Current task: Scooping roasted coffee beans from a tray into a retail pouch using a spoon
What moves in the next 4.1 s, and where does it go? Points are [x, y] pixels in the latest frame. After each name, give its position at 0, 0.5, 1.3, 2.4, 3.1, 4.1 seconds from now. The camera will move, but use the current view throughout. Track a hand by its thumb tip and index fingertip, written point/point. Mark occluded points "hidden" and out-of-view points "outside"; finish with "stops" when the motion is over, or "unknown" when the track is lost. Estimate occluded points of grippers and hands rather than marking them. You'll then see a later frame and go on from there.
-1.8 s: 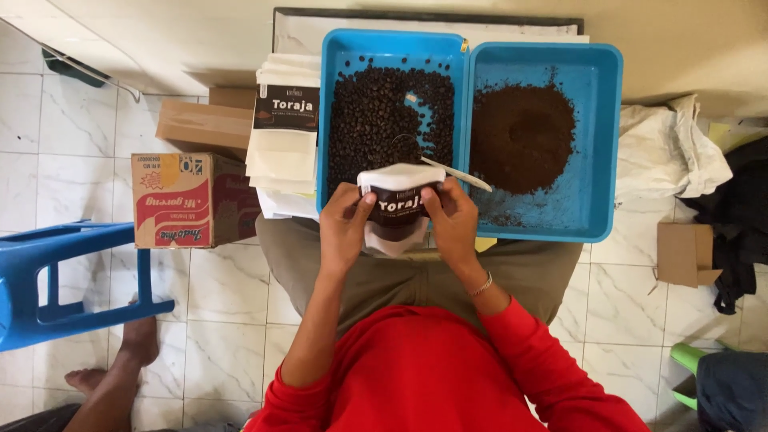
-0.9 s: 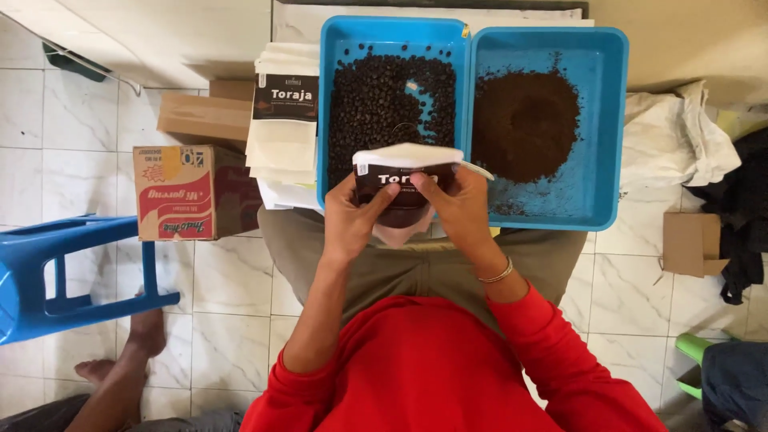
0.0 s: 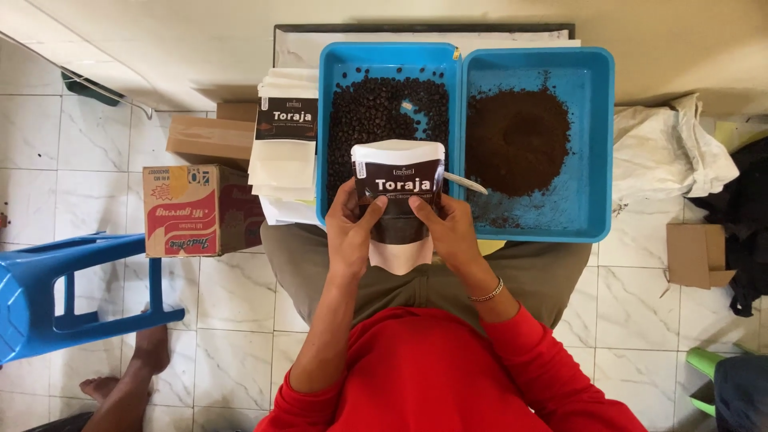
white Toraja coffee pouch with dark label: [400, 204] [398, 215] [388, 229] [381, 209] [390, 209] [339, 188]
left hand: [386, 193]/[376, 176] [377, 197]/[384, 208] [349, 214]/[370, 196] [413, 243]/[376, 178] [404, 226]/[383, 180] [368, 200]/[304, 165]
right hand: [407, 195]/[409, 206] [421, 192]/[412, 177] [433, 255]/[402, 195] [406, 195]/[415, 204] [411, 199]/[410, 193] [457, 194]/[469, 185]

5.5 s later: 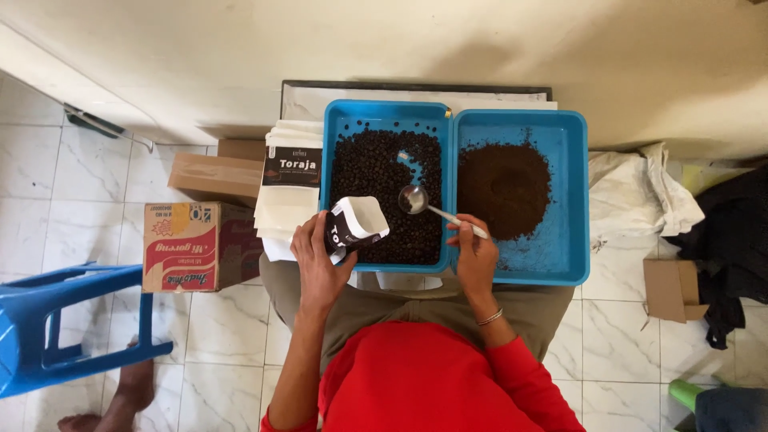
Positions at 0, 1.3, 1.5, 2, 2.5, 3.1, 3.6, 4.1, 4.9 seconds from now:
white Toraja coffee pouch with dark label: [352, 228] [353, 233] [362, 225] [370, 219] [359, 226] [373, 225] [365, 223] stops
long-handled metal spoon: [443, 214] [440, 224] [451, 219] [453, 210] [444, 233] [443, 224] [440, 229] [467, 214] [441, 227]
left hand: [354, 249]/[321, 211] [359, 245]/[320, 214] [358, 247]/[335, 211] [368, 249]/[344, 204] [359, 251]/[330, 212] [363, 253]/[349, 209] [361, 251]/[335, 210] [358, 254]/[343, 211] [355, 254]/[336, 211]
right hand: [466, 223]/[458, 219] [460, 235]/[447, 230] [478, 228]/[467, 223] [484, 241]/[468, 231] [462, 239]/[453, 237] [471, 243]/[457, 237] [459, 239]/[447, 235] [498, 231]/[484, 224] [464, 234]/[454, 230]

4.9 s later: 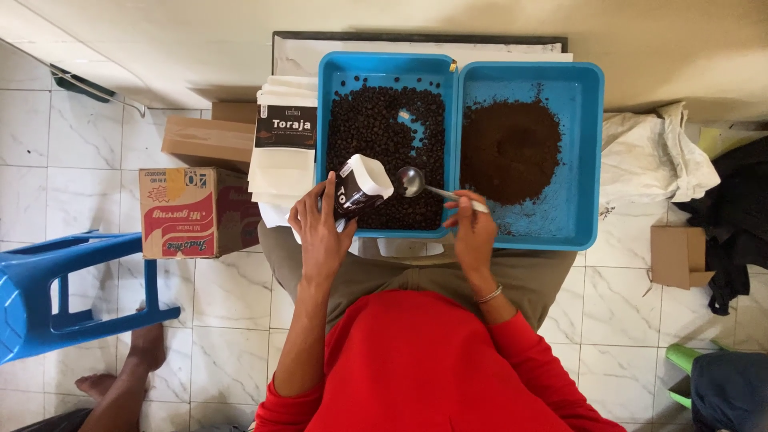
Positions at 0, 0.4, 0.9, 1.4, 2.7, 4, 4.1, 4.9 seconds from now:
long-handled metal spoon: [442, 192] [458, 177] [439, 187] [464, 178] [465, 172] [442, 183] [457, 177] [454, 176]
right hand: [466, 199]/[455, 195] [490, 198]/[475, 190] [455, 199]/[445, 194] [493, 192]/[478, 186] [495, 190]/[480, 183] [469, 210]/[454, 204] [485, 200]/[467, 191] [485, 198]/[467, 194]

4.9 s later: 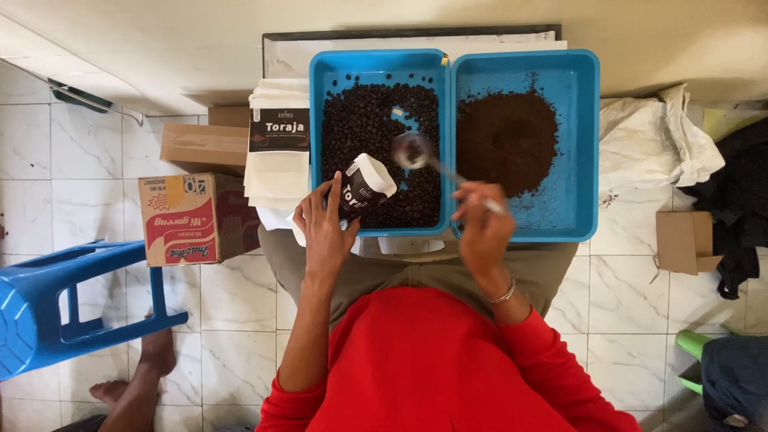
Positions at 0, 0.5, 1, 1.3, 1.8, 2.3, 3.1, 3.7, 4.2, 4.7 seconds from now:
white Toraja coffee pouch with dark label: [365, 188] [358, 188] [364, 190] [350, 183] [350, 209] [397, 197] [402, 199] [384, 205] [406, 218] [375, 212]
long-handled metal spoon: [448, 173] [434, 194] [443, 178] [459, 175] [433, 186] hidden hidden hidden [421, 194] [421, 194]
left hand: [355, 219]/[337, 176] [353, 220]/[330, 176] [356, 223]/[338, 177] [357, 210]/[312, 172] [378, 206]/[312, 182] [414, 220]/[376, 174] [392, 201]/[372, 174] [364, 197]/[363, 187] [325, 214]/[332, 177] [336, 200]/[337, 213]
right hand: [479, 193]/[462, 191] [451, 202]/[441, 198] [471, 195]/[456, 192] [494, 190]/[480, 183] [478, 200]/[502, 180] [433, 183]/[439, 183] [402, 200]/[403, 191] [422, 181]/[424, 183] [441, 189]/[444, 198] [396, 199]/[398, 194]

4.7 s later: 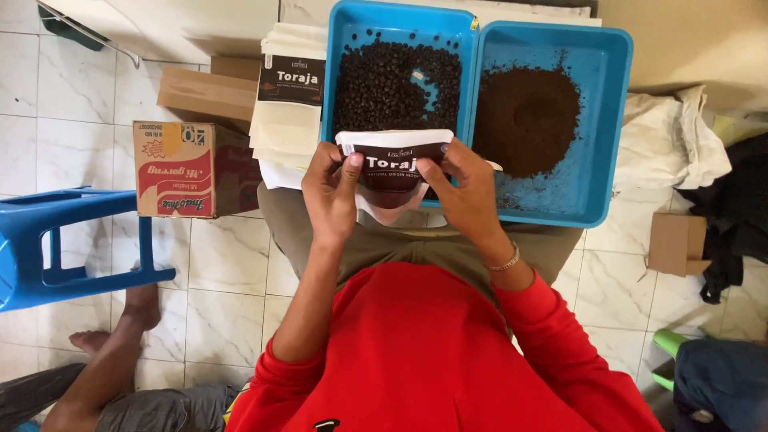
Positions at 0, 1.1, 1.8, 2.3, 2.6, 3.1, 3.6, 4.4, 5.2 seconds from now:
white Toraja coffee pouch with dark label: [392, 172] [403, 197] [408, 183] [400, 194] [398, 182] [367, 185] [329, 166] [372, 161] [388, 181]
long-handled metal spoon: [490, 163] [490, 163] [490, 163] [490, 163] [490, 163] [442, 156] [447, 144] [509, 134] [454, 166]
left hand: [352, 154]/[351, 169] [379, 163]/[382, 192] [376, 173]/[391, 165] [368, 176]/[377, 172] [361, 176]/[386, 162] [328, 183]/[351, 155] [294, 175]/[306, 141] [339, 156]/[361, 139] [357, 152]/[377, 151]
right hand: [416, 159]/[418, 154] [413, 168]/[416, 172] [443, 173]/[425, 166] [420, 182]/[419, 175] [435, 190]/[406, 155] [470, 163]/[485, 142] [471, 143]/[462, 144] [592, 139]/[560, 139] [506, 149]/[476, 165]

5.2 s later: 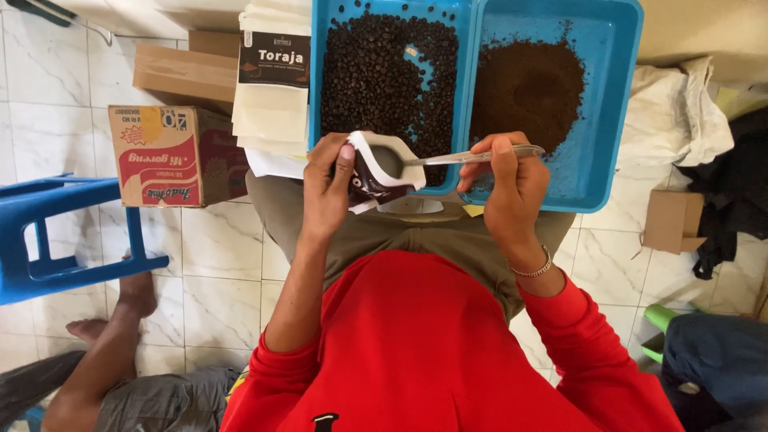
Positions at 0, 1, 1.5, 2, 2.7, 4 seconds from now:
white Toraja coffee pouch with dark label: [380, 174] [371, 162] [329, 153] [357, 161] [361, 163] [352, 163]
long-handled metal spoon: [450, 158] [495, 137] [451, 157] [496, 130] [495, 125] [461, 154]
left hand: [346, 143]/[367, 142] [322, 162]/[351, 143] [284, 154]/[302, 141] [321, 140]/[333, 144] [328, 141]/[340, 146] [312, 148]/[327, 153]
right hand: [506, 141]/[473, 156] [584, 188]/[547, 166] [473, 162]/[462, 163] [541, 135]/[522, 132] [552, 126]/[528, 125] [497, 154]/[481, 154]

